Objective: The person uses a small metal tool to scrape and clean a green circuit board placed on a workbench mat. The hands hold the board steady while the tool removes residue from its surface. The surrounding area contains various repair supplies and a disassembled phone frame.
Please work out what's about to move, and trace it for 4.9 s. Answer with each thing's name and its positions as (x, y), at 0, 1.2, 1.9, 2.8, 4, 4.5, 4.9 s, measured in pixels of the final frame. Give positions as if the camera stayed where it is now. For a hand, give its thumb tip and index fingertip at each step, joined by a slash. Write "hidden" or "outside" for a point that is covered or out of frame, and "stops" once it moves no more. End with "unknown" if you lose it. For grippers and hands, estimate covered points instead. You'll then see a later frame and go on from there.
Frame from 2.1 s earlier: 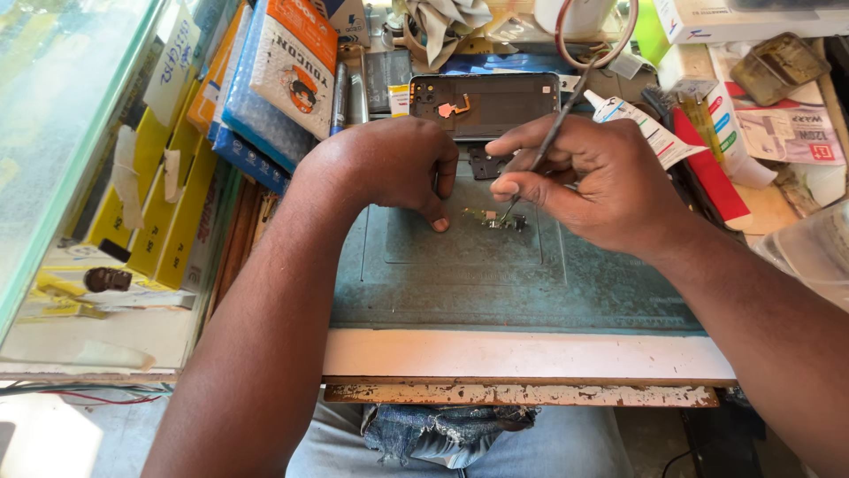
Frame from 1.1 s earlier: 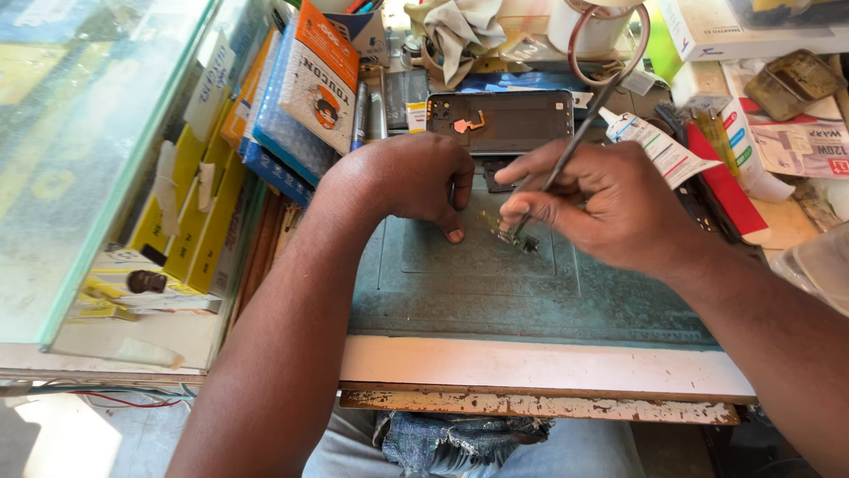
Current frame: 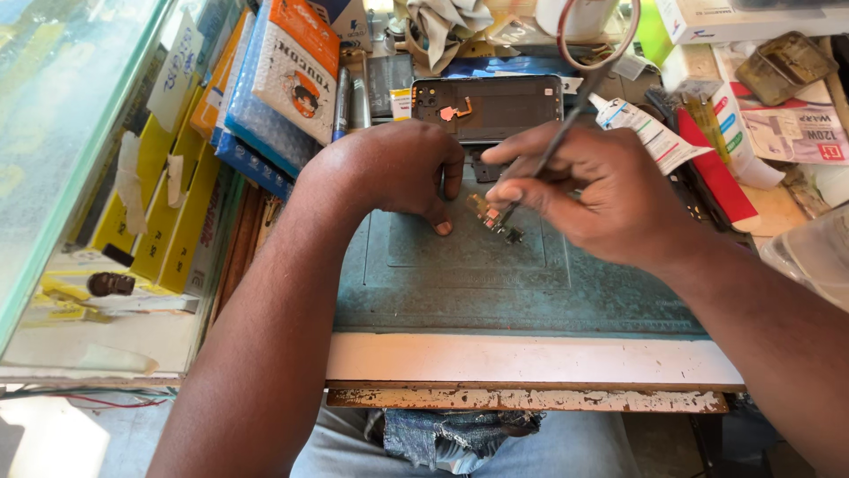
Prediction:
thin metal scraping tool: (553, 146) (545, 137) (535, 149) (532, 155) (542, 163) (538, 158) (539, 154)
small green circuit board: (496, 219) (506, 230) (505, 235) (504, 235) (501, 237) (509, 235) (506, 228)
right hand: (512, 192)/(496, 162) (522, 179)/(501, 141) (512, 193)/(495, 163) (508, 198)/(491, 165) (513, 210)/(508, 203) (513, 196)/(501, 184) (511, 199)/(499, 183)

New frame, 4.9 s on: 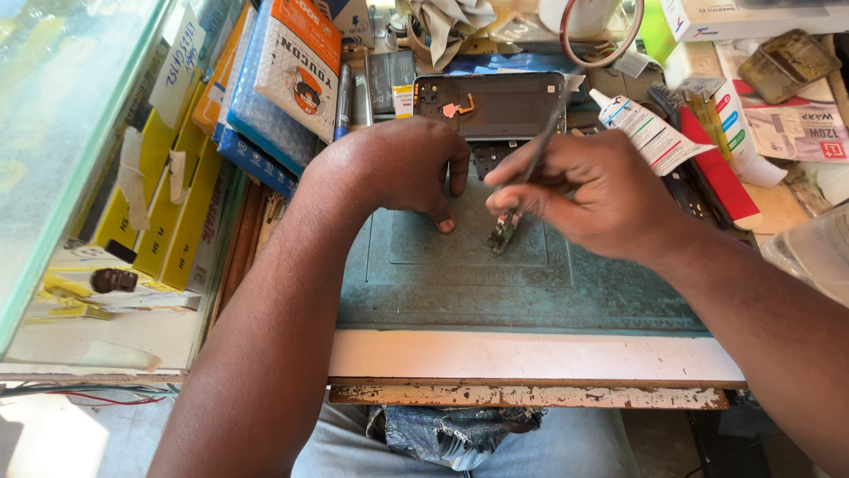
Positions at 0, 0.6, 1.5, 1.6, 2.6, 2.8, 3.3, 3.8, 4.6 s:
thin metal scraping tool: (539, 153) (537, 137) (563, 119) (563, 120) (547, 134) (547, 141) (563, 134) (563, 134) (532, 161)
small green circuit board: (505, 227) (507, 221) (506, 200) (505, 201) (507, 221) (506, 223) (502, 211) (500, 215) (494, 213)
left hand: (440, 232)/(446, 192) (441, 233)/(445, 193) (480, 240)/(467, 199) (479, 233)/(468, 200) (473, 230)/(470, 203) (469, 235)/(460, 202) (466, 231)/(462, 204) (465, 232)/(458, 210) (459, 231)/(442, 209)
right hand: (510, 198)/(499, 182) (509, 196)/(493, 171) (513, 168)/(510, 147) (512, 171)/(509, 150) (501, 184)/(497, 166) (498, 192)/(497, 173) (511, 182)/(503, 168) (522, 157)/(509, 159) (507, 195)/(491, 197)

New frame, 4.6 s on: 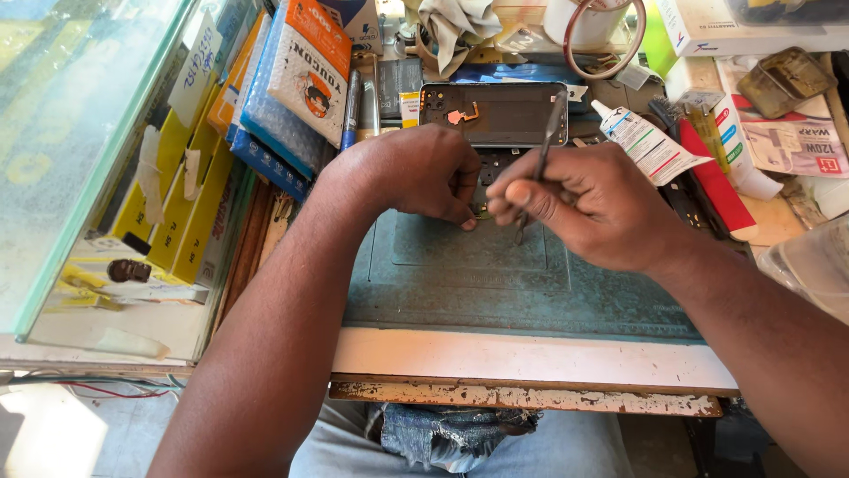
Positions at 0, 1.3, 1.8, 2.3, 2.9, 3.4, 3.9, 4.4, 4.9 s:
thin metal scraping tool: (541, 162) (615, 153) (603, 149) (608, 162) (617, 186) (605, 218) (595, 224) (594, 224) (595, 209)
left hand: (466, 230)/(450, 208) (472, 228)/(451, 203) (471, 228)/(454, 203) (470, 231)/(459, 204) (469, 226)/(470, 203) (462, 212)/(467, 197) (462, 197)/(465, 194) (462, 205)/(468, 197) (458, 201)/(460, 198)
right hand: (515, 195)/(499, 197) (543, 185)/(541, 169) (535, 186)/(532, 172) (539, 175)/(534, 168) (535, 178)/(516, 189) (525, 218)/(515, 197) (522, 235)/(513, 223) (518, 237)/(506, 225) (514, 232)/(505, 222)

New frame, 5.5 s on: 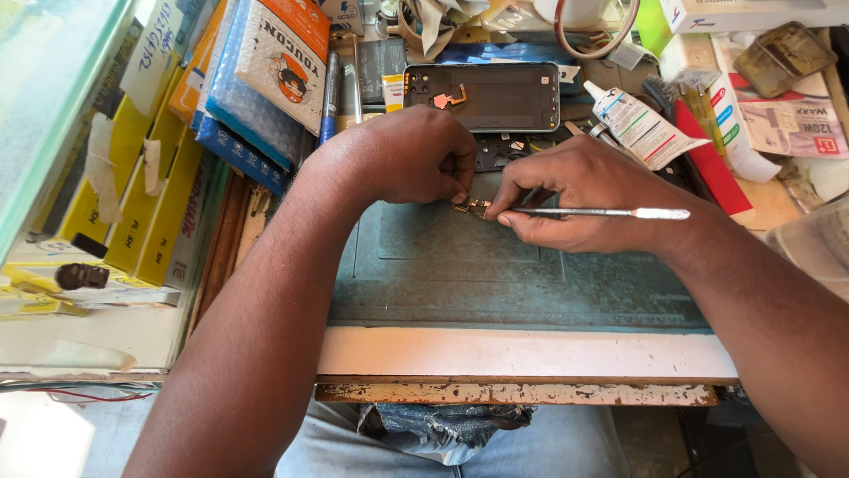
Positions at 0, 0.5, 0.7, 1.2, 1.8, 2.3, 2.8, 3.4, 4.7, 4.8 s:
thin metal scraping tool: (592, 212) (590, 218) (588, 210) (591, 219) (584, 219) (587, 208) (583, 221) (584, 222) (602, 197) (602, 198)
right hand: (509, 227)/(502, 213) (506, 229)/(499, 215) (505, 228)/(498, 215) (509, 228)/(504, 215) (506, 224)/(501, 209) (506, 217)/(505, 206) (506, 222)/(501, 210) (506, 213)/(504, 200) (516, 163)/(510, 158) (514, 167)/(511, 162)

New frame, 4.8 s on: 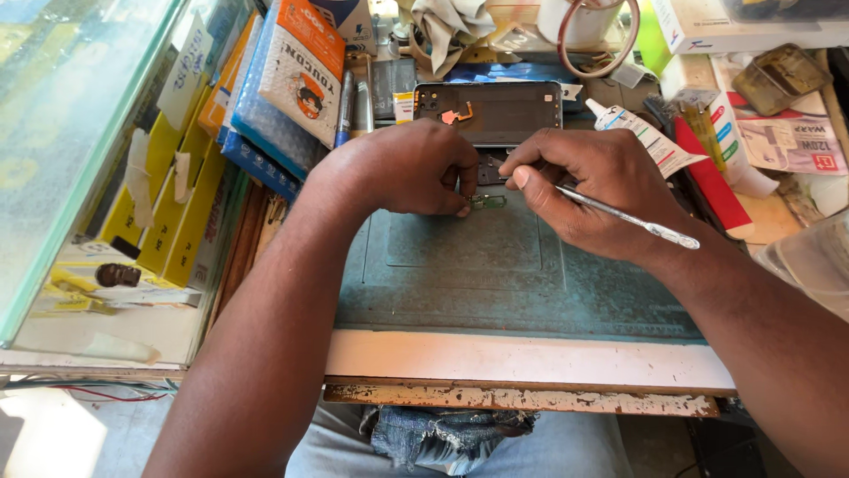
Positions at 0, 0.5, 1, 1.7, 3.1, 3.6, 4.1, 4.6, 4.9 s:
thin metal scraping tool: (602, 207) (605, 219) (583, 225) (587, 117) (586, 129) (582, 131) (587, 132) (589, 128) (604, 104)
right hand: (517, 177)/(514, 173) (515, 190)/(507, 177) (512, 207)/(500, 183) (512, 169)/(511, 173) (508, 179)/(507, 179) (508, 178)/(505, 178) (507, 181)/(507, 183) (510, 172)/(512, 175) (525, 160)/(527, 169)

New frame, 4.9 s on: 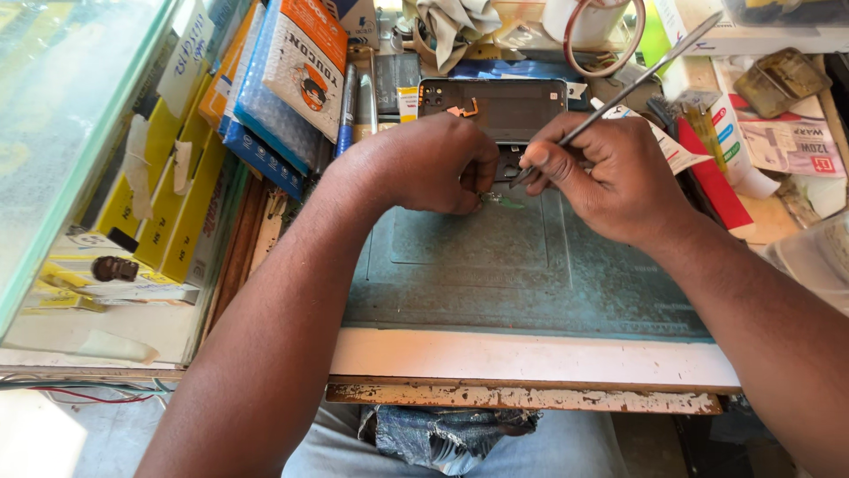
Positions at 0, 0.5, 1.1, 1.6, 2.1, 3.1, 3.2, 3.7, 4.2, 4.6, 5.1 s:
thin metal scraping tool: (614, 101) (623, 101) (598, 114) (593, 128) (585, 120) (564, 140) (564, 138) (564, 134) (570, 137) (574, 140) (563, 148)
small green circuit board: (500, 199) (494, 195) (504, 204) (506, 207) (497, 214) (499, 214) (498, 214) (499, 213) (512, 206) (515, 215) (516, 224)
left hand: (466, 204)/(470, 193) (474, 195)/(481, 186) (474, 198)/(481, 187) (477, 200)/(484, 188) (464, 228)/(471, 199) (466, 227)/(475, 204) (469, 225)/(478, 204) (469, 229)/(476, 205) (459, 225)/(463, 201) (454, 211)/(457, 192) (454, 212)/(459, 193)
right hand: (533, 155)/(534, 165) (539, 151)/(532, 163) (521, 171)/(523, 176) (516, 182)/(515, 182) (518, 181)/(519, 181) (506, 196)/(509, 187) (506, 197)/(509, 190) (509, 195)/(510, 190) (529, 167)/(534, 159) (535, 166)/(531, 145) (526, 181)/(515, 137)

